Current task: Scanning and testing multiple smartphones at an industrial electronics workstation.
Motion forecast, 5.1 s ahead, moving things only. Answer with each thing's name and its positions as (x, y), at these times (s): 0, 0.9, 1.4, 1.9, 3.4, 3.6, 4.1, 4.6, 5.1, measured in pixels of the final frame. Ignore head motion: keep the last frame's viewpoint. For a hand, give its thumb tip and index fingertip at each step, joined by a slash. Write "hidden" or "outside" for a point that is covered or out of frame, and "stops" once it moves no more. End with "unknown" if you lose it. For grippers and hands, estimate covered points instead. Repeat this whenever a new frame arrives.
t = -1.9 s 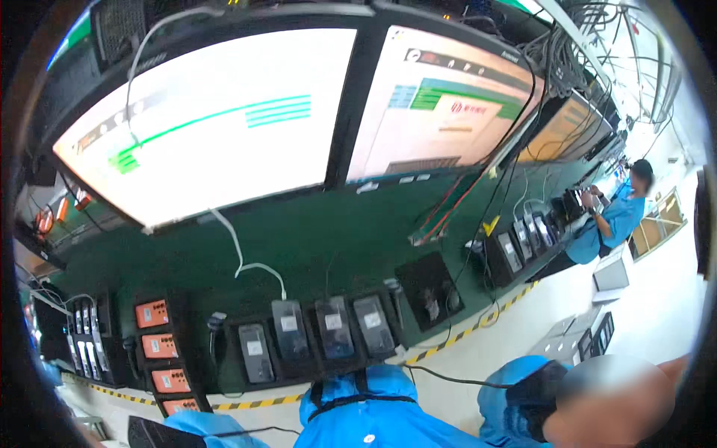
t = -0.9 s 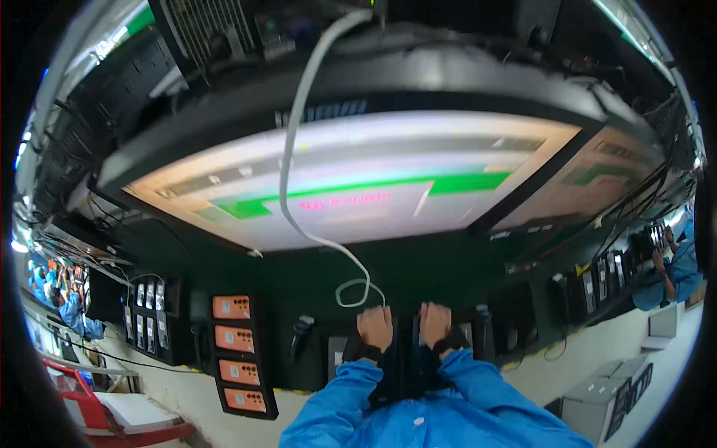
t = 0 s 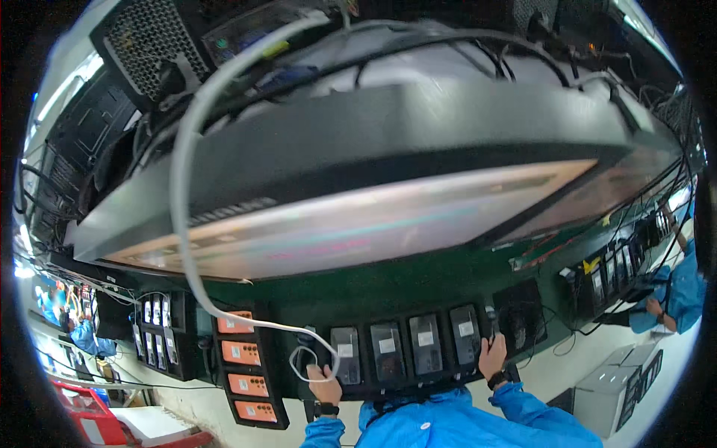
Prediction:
white USB cable: (241, 320) (287, 298) (376, 276) (365, 272) (348, 306) (383, 301) (370, 287) (383, 285) (391, 283)
black foam tray of phones: (406, 352) (428, 250) stops
black barcode scanner: (492, 318) (496, 330) (483, 358) (494, 323) hidden (495, 327) stops
black barcode scanner: (306, 342) (306, 342) (306, 342) (306, 342) (306, 342) (306, 342) (312, 344) (339, 378) (309, 341)
left hand: (326, 364)/(316, 364) (397, 358)/(394, 365) (456, 354)/(447, 349) (464, 336)/(453, 328) (410, 354)/(412, 356) (416, 367)/(419, 368) (318, 352)/(308, 349) (344, 386)/(339, 390) (331, 361)/(318, 347)
right hand: (485, 340)/(492, 340) (498, 324)/(495, 322) (487, 356)/(485, 357) (495, 320)/(497, 322) (466, 302)/(472, 294) (411, 360)/(403, 361) (367, 345)/(362, 351) (356, 342)/(352, 348) (354, 351)/(364, 353)

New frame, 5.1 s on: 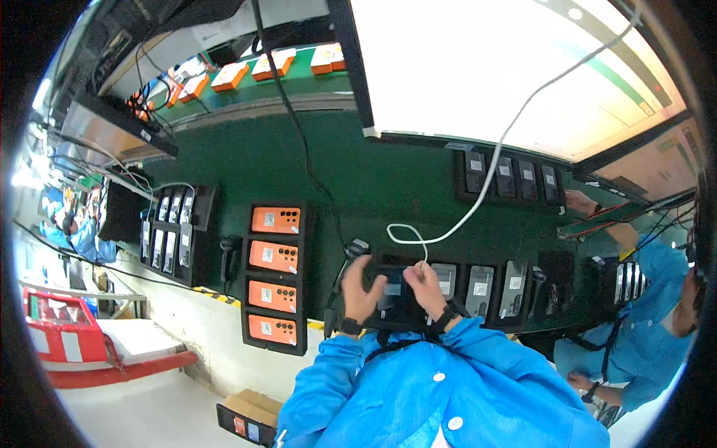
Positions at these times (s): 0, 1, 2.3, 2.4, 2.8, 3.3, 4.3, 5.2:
white USB cable: (482, 196) (208, 198) stops
gray smartphone with label: (390, 291) (399, 272) (395, 281) (395, 281) (395, 281) (395, 281) hidden hidden
white USB cable: hidden hidden (135, 199) (135, 199) (135, 199) (160, 172) (244, 187) (137, 207)
black barcode scanner: (227, 253) (227, 253) (227, 253) (227, 253) (227, 253) (247, 257) (282, 264) (203, 273)
gray smartphone with label: hidden hidden (186, 249) (186, 249) (186, 249) (200, 247) (165, 250) (165, 250)
left hand: (381, 279)/(370, 261) (395, 265)/(384, 253) (297, 400)/(299, 397) (288, 394)/(290, 392) (229, 375)/(232, 374) (161, 281)/(164, 279) (171, 262)/(175, 259) (178, 272)/(181, 263)
right hand: (406, 272)/(416, 276) (451, 308)/(450, 299) (239, 381)/(241, 381) (227, 373)/(230, 374) (173, 325)/(177, 328) (214, 214)/(225, 215) (272, 271)/(287, 273) (199, 284)/(203, 282)

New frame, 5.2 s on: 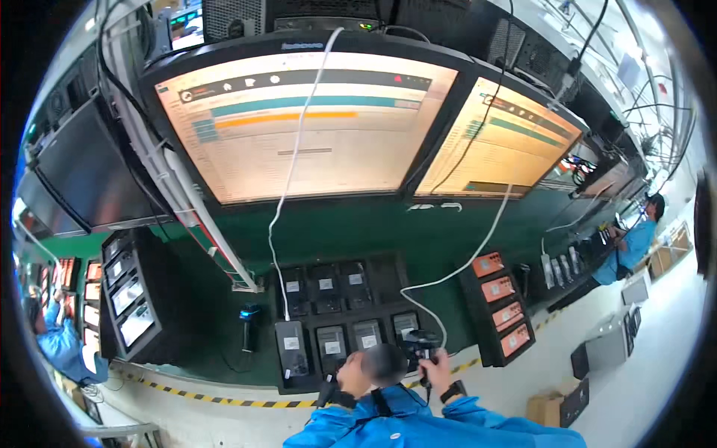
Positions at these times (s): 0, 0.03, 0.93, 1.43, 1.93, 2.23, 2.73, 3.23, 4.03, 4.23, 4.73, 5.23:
white USB cable: (470, 260) (471, 260) (454, 248) (445, 251) (453, 251) (447, 248) (473, 234) (478, 236) (439, 237) (429, 240) (408, 235) (408, 235)
black barcode scanner: (422, 347) (420, 350) (393, 350) (399, 347) (392, 352) (395, 345) (440, 303) (448, 299) hidden hidden hidden (446, 301)
gray smartphone with label: (367, 337) (367, 337) (367, 337) (367, 337) (367, 337) (367, 337) (367, 337) (367, 337) (401, 349) (403, 349) (379, 327) (379, 324)
left hand: (377, 366)/(372, 354) (375, 367)/(369, 356) (387, 384)/(382, 360) (382, 378)/(377, 355) (379, 380)/(371, 360) (380, 377)/(373, 357) (392, 348)/(371, 338) (383, 333)/(375, 323) (392, 342)/(388, 333) (393, 346)/(389, 336) (328, 339)/(324, 332) (307, 332)/(293, 321)
right hand: (423, 360)/(429, 355) (419, 363)/(426, 357) (395, 365)/(401, 357) (400, 362)/(409, 355) (394, 366)/(404, 360) (396, 362)/(403, 355) (436, 312)/(445, 309) (456, 300)/(455, 298) (397, 331)/(397, 329) (398, 335)/(398, 333) (388, 305)/(391, 291) (345, 335)/(346, 325)

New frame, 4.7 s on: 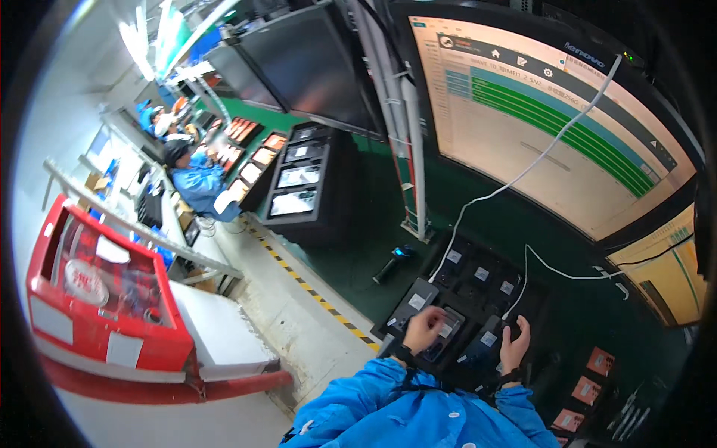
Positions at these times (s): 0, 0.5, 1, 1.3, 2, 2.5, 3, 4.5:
white USB cable: (499, 193) (499, 193) (523, 187) (531, 205) (497, 206) (482, 199) (493, 204) (498, 205)
blue and black barcode scanner: (395, 260) (395, 260) (395, 260) (395, 260) (387, 319) (413, 344) (421, 339) (421, 340)
gray smartphone with label: (412, 306) (417, 311) (422, 317) (413, 317) stops
left hand: (442, 321)/(443, 313) (430, 303)/(427, 287) (427, 321)/(429, 308) (416, 307)/(417, 287) (391, 328)/(386, 333) (413, 358)/(408, 358) (423, 352)/(417, 345) (423, 351)/(418, 346)
right hand: (507, 329)/(518, 319) (456, 328)/(464, 321) (461, 296)/(449, 303) (480, 323)/(466, 322) (455, 331)/(453, 322) (455, 331)/(450, 325) stops

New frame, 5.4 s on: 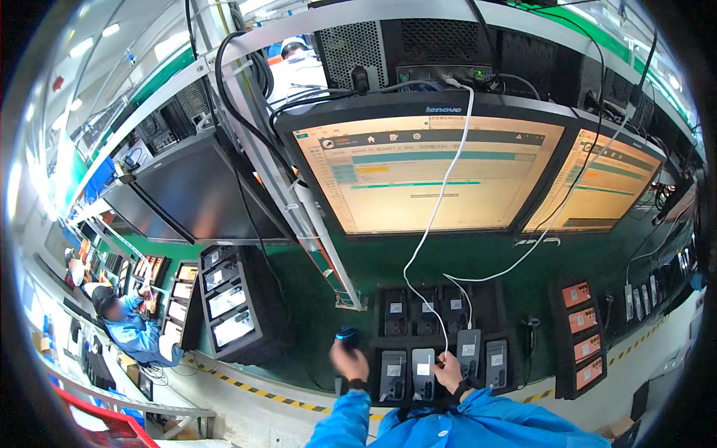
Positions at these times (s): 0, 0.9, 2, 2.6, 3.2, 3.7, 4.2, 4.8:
white USB cable: (428, 230) (398, 225) (400, 242) hidden hidden hidden hidden hidden
gray smartphone with label: (423, 373) (434, 372) (428, 359) hidden hidden hidden hidden hidden
left hand: (359, 352)/(346, 341) (429, 376)/(428, 366) (487, 397)/(488, 390) (545, 439)/(546, 435) (618, 401)/(615, 401) (634, 361)/(631, 360) (636, 330)/(635, 327) (641, 315)/(640, 313)
right hand: (430, 365)/(441, 363) (434, 368)/(435, 365) (495, 416)/(494, 413) outside (562, 445)/(558, 445) (629, 379)/(627, 380) (639, 280)/(639, 279) (646, 298)/(649, 295)

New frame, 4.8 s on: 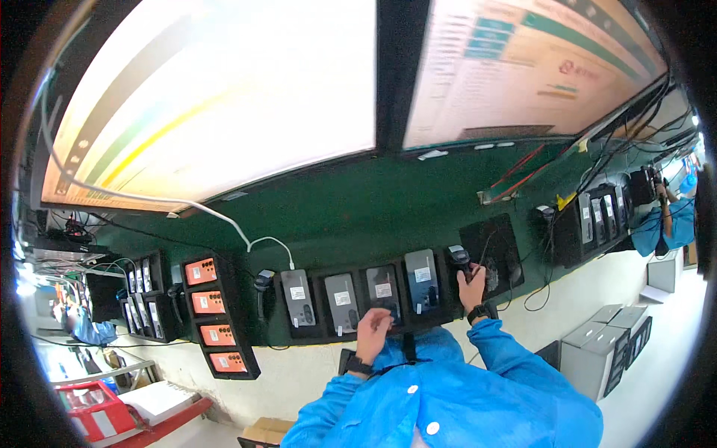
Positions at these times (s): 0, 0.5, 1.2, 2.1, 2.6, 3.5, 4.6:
thin black USB cable: hidden hidden hidden hidden hidden (436, 265) (434, 248)
gray smartphone with label: (383, 295) (383, 295) (383, 295) (385, 301) (380, 304) (382, 311) (388, 320)
left hand: (387, 318)/(388, 313) (411, 317)/(408, 305) (416, 298)/(413, 287) (372, 280)/(408, 279) (363, 305)/(389, 288) (362, 315)/(392, 296) (372, 328)/(405, 310)
right hand: (461, 270)/(475, 264) (456, 289)/(463, 277) (457, 283)/(463, 270) (465, 278)/(459, 282) (453, 280)/(447, 285) (435, 284)/(429, 286) (413, 274)/(408, 274)

